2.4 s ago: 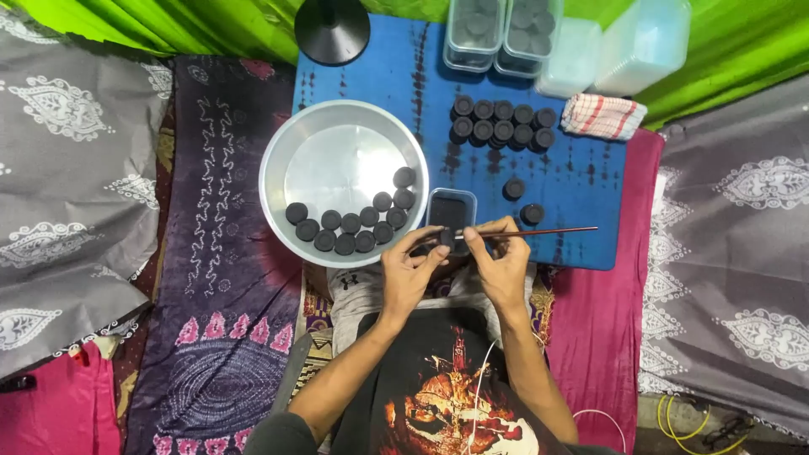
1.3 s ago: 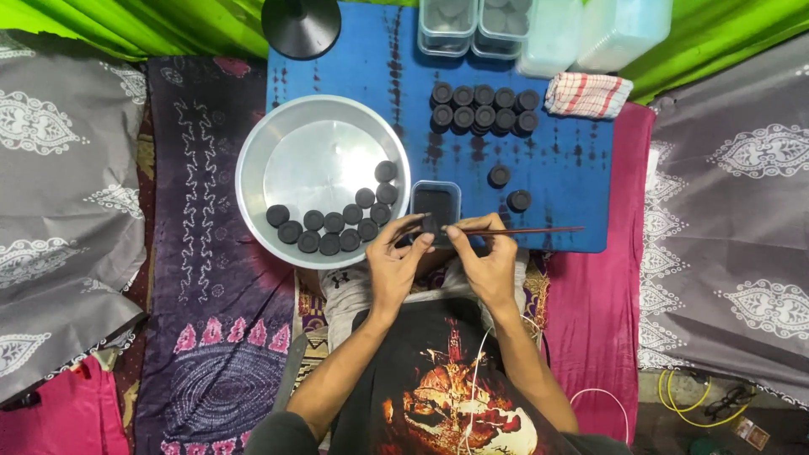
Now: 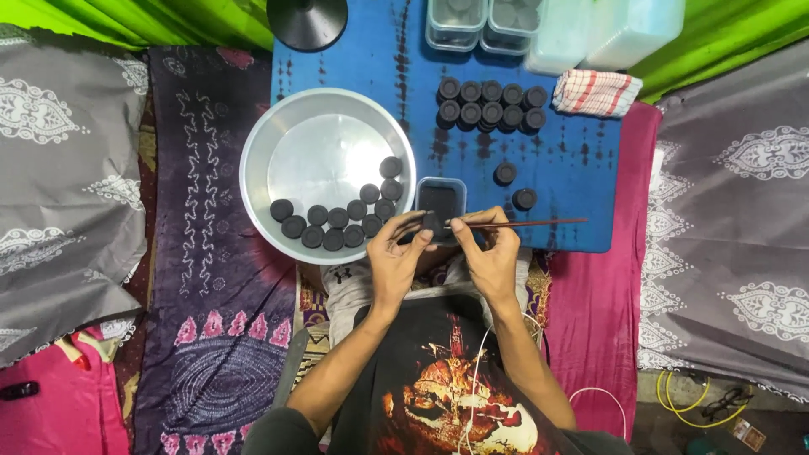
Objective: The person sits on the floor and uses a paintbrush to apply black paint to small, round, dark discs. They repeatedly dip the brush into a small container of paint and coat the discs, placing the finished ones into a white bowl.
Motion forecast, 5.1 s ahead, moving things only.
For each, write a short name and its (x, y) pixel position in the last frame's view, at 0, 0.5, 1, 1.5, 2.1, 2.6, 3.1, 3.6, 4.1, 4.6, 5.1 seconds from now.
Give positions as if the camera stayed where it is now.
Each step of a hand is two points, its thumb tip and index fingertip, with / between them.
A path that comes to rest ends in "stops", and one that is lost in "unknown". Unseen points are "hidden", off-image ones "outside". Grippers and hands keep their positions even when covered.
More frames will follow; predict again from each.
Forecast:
thin red-handled paintbrush: (516, 224) (517, 219) (517, 215) (507, 215) (504, 212) (506, 216) (509, 219) (511, 219) (514, 221) (494, 176) (481, 194)
small round black disc: (432, 224) (429, 222) (432, 221) (431, 224) (431, 224) (430, 224) (432, 222) (434, 224) (435, 221) (433, 219) (453, 230)
left hand: (432, 229)/(424, 212) (432, 227)/(420, 212) (432, 228)/(418, 215) (434, 232)/(423, 217) (435, 232)/(426, 218) (430, 231)/(426, 218) (433, 231)/(427, 218) (433, 229)/(428, 216) (430, 225)/(427, 211) (436, 219)/(438, 203) (455, 241)/(444, 230)
right hand: (453, 221)/(464, 228) (453, 220)/(464, 224) (458, 217)/(466, 223) (448, 217)/(458, 224) (448, 214)/(458, 220) (449, 209)/(458, 217) (450, 209)/(460, 217) (451, 207)/(461, 214) (453, 204)/(460, 211) (495, 218)/(499, 200) (484, 221)/(481, 215)

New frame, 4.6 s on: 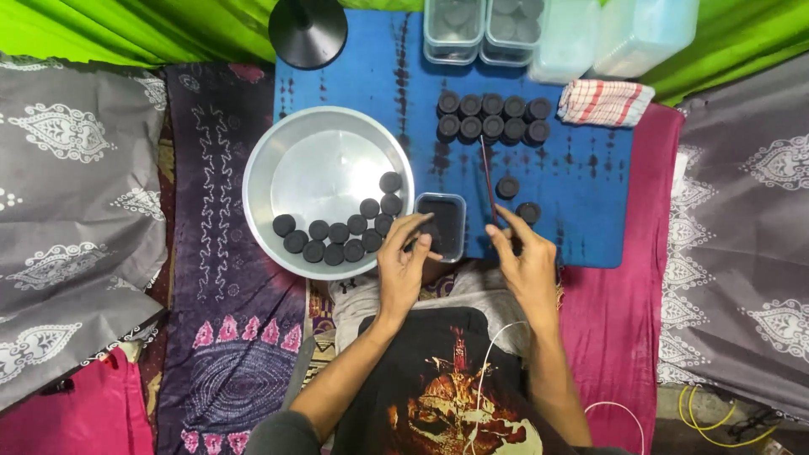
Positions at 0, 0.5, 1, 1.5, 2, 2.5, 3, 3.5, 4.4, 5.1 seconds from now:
thin red-handled paintbrush: (489, 187) (477, 204) stops
small round black disc: (427, 231) (446, 242) (402, 247) (380, 223) (381, 224) (384, 226) (379, 226) (416, 203) (532, 195) (538, 198)
small round black disc: (507, 187) (507, 187) (507, 187) (507, 187) (507, 187) (507, 187) (507, 187) (507, 187) (507, 187) (501, 217)
left hand: (429, 232)/(432, 215) (449, 253)/(438, 243) (391, 261)/(379, 242) (345, 236)/(339, 223) (351, 238)/(349, 230) (350, 238)/(348, 233) (348, 234)/(342, 218) (398, 222)/(386, 234) (498, 210)/(494, 173) (475, 234)/(472, 204)
right hand: (490, 231)/(494, 211) (478, 233)/(475, 227) (416, 254)/(414, 239) (365, 225)/(371, 220) (369, 227)/(373, 222) (368, 230)/(371, 223) (365, 233)/(363, 217) (409, 206)/(404, 193) (505, 201)/(513, 191) (491, 221)/(497, 209)

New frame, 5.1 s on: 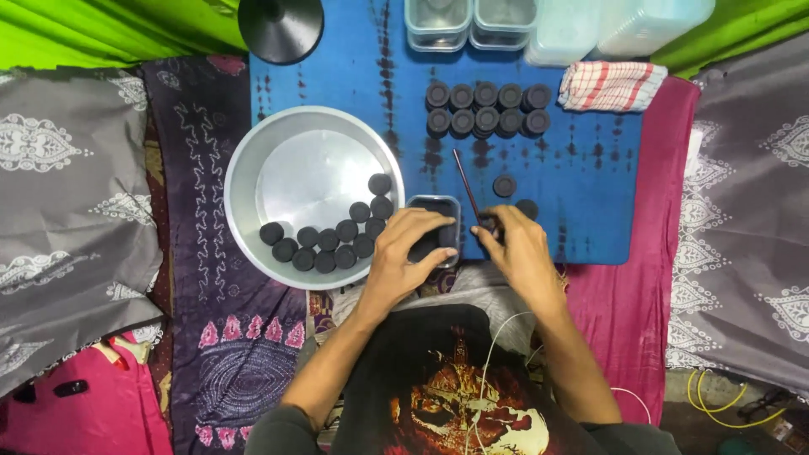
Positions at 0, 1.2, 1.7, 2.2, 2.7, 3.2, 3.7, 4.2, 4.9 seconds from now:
thin red-handled paintbrush: (469, 192) (504, 177) (517, 238) (518, 228) (518, 230) (519, 236) (516, 232) (509, 224) (503, 222)
small round black disc: (488, 224) (424, 245) stops
left hand: (456, 250)/(451, 219) (437, 258)/(423, 233) (436, 262)/(426, 236) (435, 261)/(426, 238) (432, 259)/(424, 236) (434, 258)/(428, 234) (433, 260)/(426, 236) (430, 258)/(422, 235) (433, 257)/(419, 234)
right hand: (477, 230)/(484, 216) (469, 219)/(471, 205) (458, 246)/(482, 242) (455, 237)/(480, 235) (451, 244)/(477, 242) (451, 243)/(478, 242) (451, 239)/(477, 238) (451, 240)/(470, 236) (447, 243)/(457, 226)

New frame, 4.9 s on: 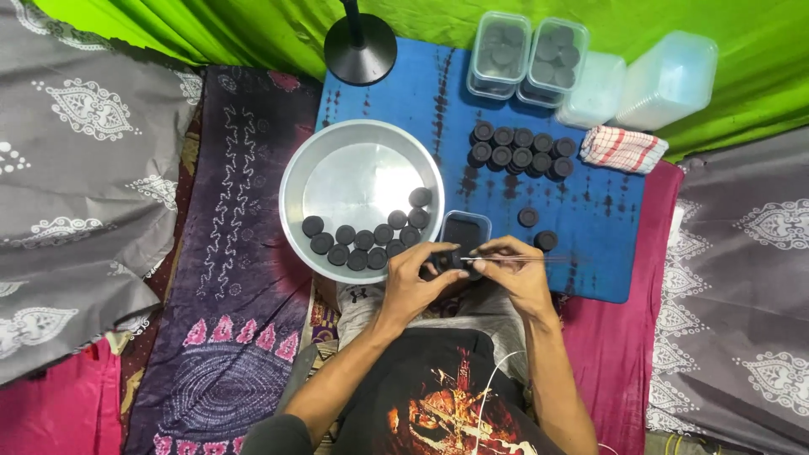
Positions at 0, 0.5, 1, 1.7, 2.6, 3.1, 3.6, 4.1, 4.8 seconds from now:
thin red-handled paintbrush: (518, 258) (529, 252) (534, 249) (536, 255) (533, 253) (533, 255) (535, 258) stops
right hand: (472, 265)/(481, 251) (473, 248)/(482, 253) (481, 247)/(491, 254) (483, 242)/(492, 251) (484, 240)/(490, 250) (482, 240)/(490, 251) (485, 239)/(492, 250) (483, 240)/(490, 250) (478, 243)/(484, 254)

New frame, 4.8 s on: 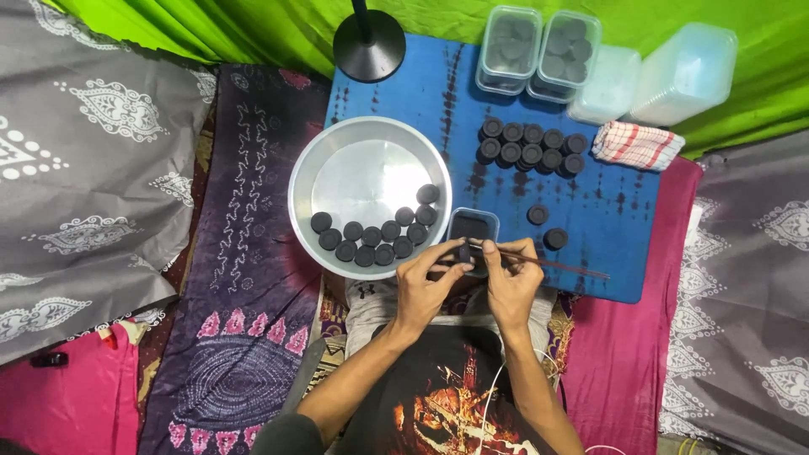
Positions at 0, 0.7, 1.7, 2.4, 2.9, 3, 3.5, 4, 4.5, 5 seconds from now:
thin red-handled paintbrush: (540, 260) (539, 261) (545, 268) (554, 274) (554, 274) (556, 268) (552, 259) (551, 262) (547, 247) (548, 242)
right hand: (485, 240)/(492, 251) (486, 243)/(493, 253) (489, 250)/(497, 258) (491, 257)/(502, 264) (491, 255)/(503, 266) (498, 251)/(508, 260) (490, 250)/(500, 256) (491, 249)/(501, 254) (489, 243)/(499, 249) (491, 242)/(500, 248)

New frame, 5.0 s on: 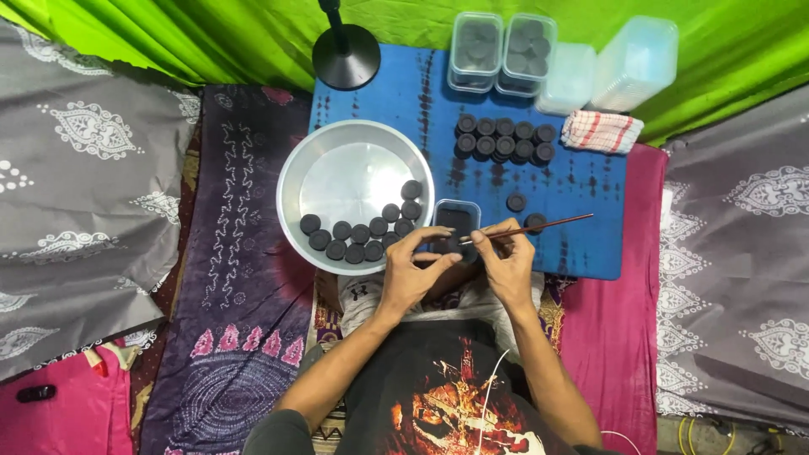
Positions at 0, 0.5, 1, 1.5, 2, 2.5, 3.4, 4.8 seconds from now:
thin red-handled paintbrush: (526, 229) (519, 222) (524, 230) (525, 228) (526, 235) (531, 243) (544, 248) (529, 239)
left hand: (462, 254)/(452, 233) (455, 254)/(442, 228) (455, 249)/(450, 228) (454, 249)/(449, 230) (452, 246)/(438, 225) (453, 248)/(439, 236) stops

